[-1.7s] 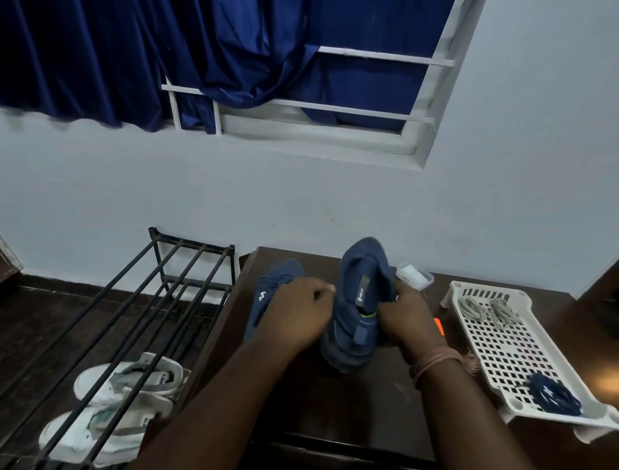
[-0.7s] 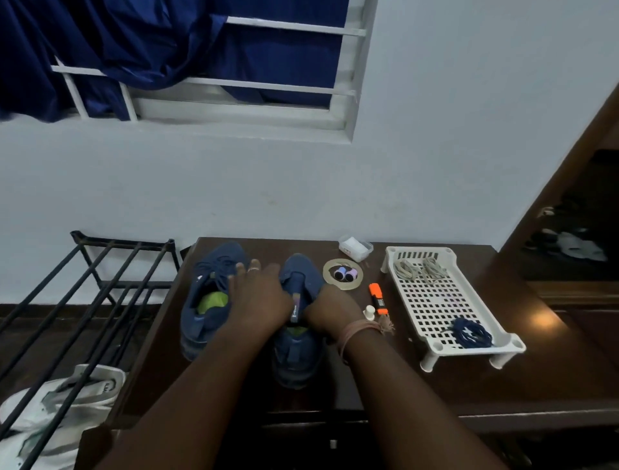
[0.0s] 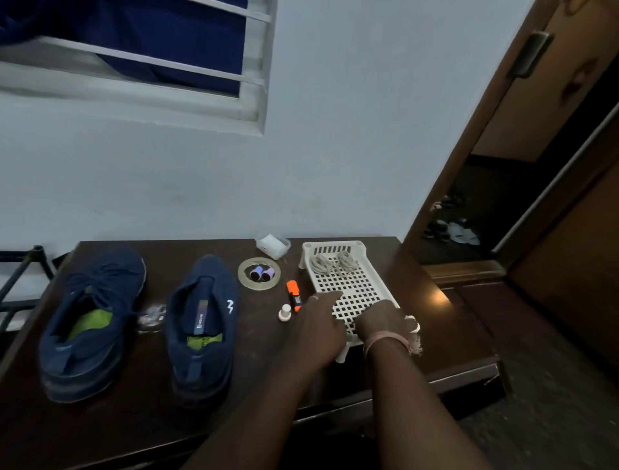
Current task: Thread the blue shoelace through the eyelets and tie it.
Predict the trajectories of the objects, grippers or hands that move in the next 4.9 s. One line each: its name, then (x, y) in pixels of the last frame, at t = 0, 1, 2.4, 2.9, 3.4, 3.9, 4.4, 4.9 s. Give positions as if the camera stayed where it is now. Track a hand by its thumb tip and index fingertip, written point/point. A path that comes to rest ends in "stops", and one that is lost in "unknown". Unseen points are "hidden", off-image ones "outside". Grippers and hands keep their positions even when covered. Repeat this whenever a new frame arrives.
blue shoelace: hidden (260, 268) (183, 290) (141, 277) (169, 262) (148, 231) (197, 311) (165, 310)
left hand: (333, 323)/(338, 292) (257, 268)/(264, 264) (174, 291)/(176, 293) (123, 253)/(121, 263) (191, 287)/(191, 253) (43, 237)/(69, 239) (177, 317)/(188, 302) (130, 279)/(134, 286)
right hand: (367, 320)/(374, 316) (261, 282)/(261, 271) (204, 272)/(204, 268) (229, 266)/(227, 261) (202, 237)/(190, 231) (254, 220)/(247, 208) (223, 310)/(221, 308) (217, 264)/(205, 278)

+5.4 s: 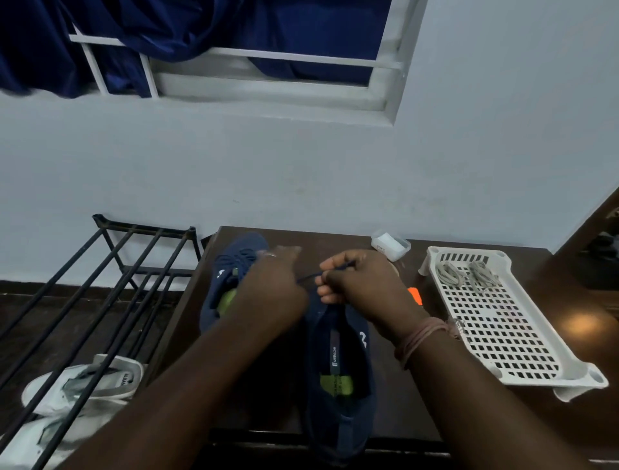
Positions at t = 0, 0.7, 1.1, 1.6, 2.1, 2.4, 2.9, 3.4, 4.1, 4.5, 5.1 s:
blue shoelace: (309, 277) (318, 305) (316, 313) (316, 314) (298, 300) (287, 291) (289, 290) (344, 313) (386, 271) (308, 299) (328, 269)
left hand: (294, 286)/(300, 248) (311, 302)/(315, 307) (308, 306)/(303, 315) (310, 302)/(312, 308) (330, 297)/(314, 289) (313, 313)/(308, 310) (308, 314)/(306, 320) (306, 316)/(306, 316) (319, 314)/(300, 324) (282, 193)/(263, 217) (330, 280)/(349, 252)
right hand: (329, 276)/(324, 272) (320, 306)/(328, 311) (325, 309)/(329, 314) (321, 314)/(330, 318) (343, 312)/(340, 314) (334, 308)/(337, 311) (325, 306)/(333, 318) (352, 268)/(352, 274) (420, 208)/(415, 223) (408, 209)/(402, 230) (334, 248)/(319, 265)

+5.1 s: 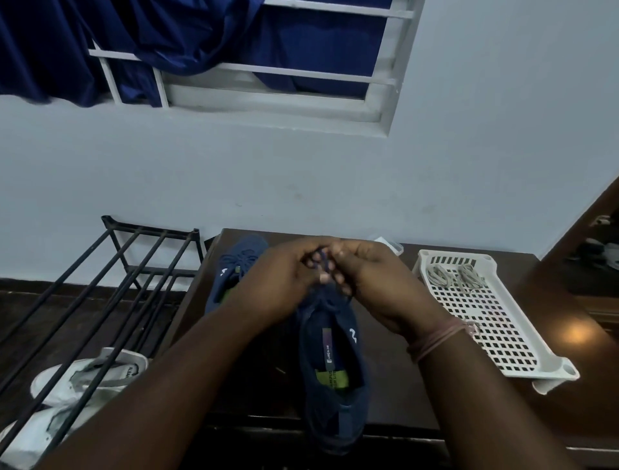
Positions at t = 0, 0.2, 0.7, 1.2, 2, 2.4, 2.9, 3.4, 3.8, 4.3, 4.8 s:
blue shoelace: (323, 266) (305, 247) (319, 282) (258, 302) (262, 308) (264, 315) (262, 314) (351, 299) (327, 300) (335, 304) (288, 274)
left hand: (325, 276)/(342, 251) (277, 228)/(277, 246) (326, 293)/(328, 256) (321, 301)/(327, 302) (328, 302)/(326, 312) (325, 302)/(325, 314) (335, 309)/(328, 298) (281, 297)/(283, 286) (300, 311)/(300, 292) (276, 235)/(290, 239) (275, 218)/(276, 208)
right hand: (328, 248)/(315, 263) (351, 237)/(351, 264) (337, 277)/(320, 280) (340, 304)/(347, 306) (352, 313)/(349, 315) (351, 307)/(353, 305) (348, 310)/(344, 308) (379, 247)/(377, 243) (360, 272)/(352, 284) (357, 292)/(379, 300) (347, 294)/(368, 300)

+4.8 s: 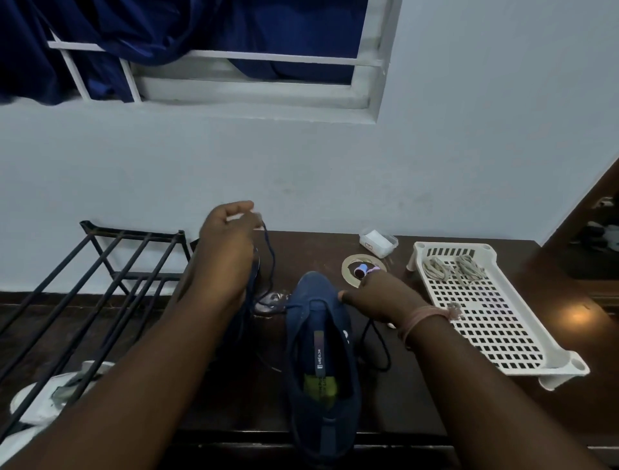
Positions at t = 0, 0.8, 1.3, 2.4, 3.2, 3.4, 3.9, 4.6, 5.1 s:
blue shoelace: (271, 276) (276, 181) (285, 128) (319, 85) (317, 65) (336, 71) (316, 79) (282, 264) (283, 260)
left hand: (253, 216)/(254, 204) outside outside outside outside outside outside (276, 308)/(275, 320) (292, 312)/(283, 331)
right hand: (338, 293)/(360, 299) (398, 1)/outside outside outside outside outside outside (339, 289)/(327, 292) (333, 317)/(330, 331)

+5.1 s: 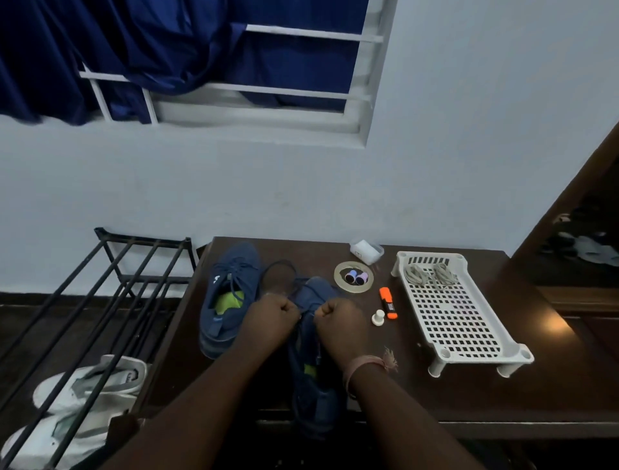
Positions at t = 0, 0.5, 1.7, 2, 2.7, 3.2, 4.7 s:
blue shoelace: (285, 266) (289, 268) (289, 272) (290, 282) (291, 271) (284, 273) (291, 269)
left hand: (292, 310)/(285, 325) (284, 319)/(302, 319) (290, 317)/(303, 319) (272, 283)/(280, 284) (292, 296)/(297, 310) (244, 248)/(251, 259) (282, 233)/(298, 238)
right hand: (326, 315)/(323, 326) (317, 316)/(314, 326) (313, 310)/(309, 306) (314, 318)/(323, 304) (318, 309)/(314, 293) (311, 322)/(323, 301) (309, 269)/(304, 268)

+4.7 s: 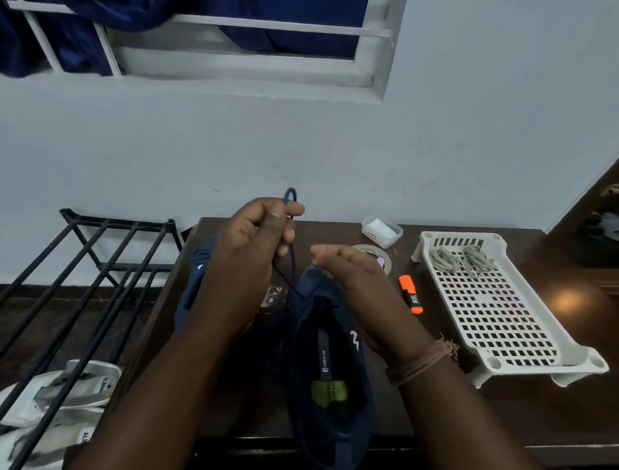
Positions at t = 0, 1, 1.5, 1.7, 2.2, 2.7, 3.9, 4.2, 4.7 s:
navy blue sneaker: (329, 366) (324, 389) (333, 371) (334, 371) (338, 373) (338, 371) (331, 369) stops
blue shoelace: (292, 257) (280, 291) (317, 301) (253, 284) (260, 292) (260, 292) (357, 309) (332, 308) (352, 311)
left hand: (278, 206)/(301, 213) (265, 220)/(286, 232) (301, 264)/(312, 243) (328, 290)/(328, 288) (323, 307)/(336, 301) (331, 312)/(333, 307) (299, 309)/(289, 320) (297, 310)/(290, 301) (293, 305)/(287, 317)
right hand: (317, 255)/(309, 254) (290, 306)/(281, 308) (331, 316)/(347, 329) (349, 310)/(350, 319) (358, 314)/(353, 311) (360, 316)/(353, 318) (419, 250)/(412, 258) (340, 304)/(359, 318) (399, 300)/(396, 305)

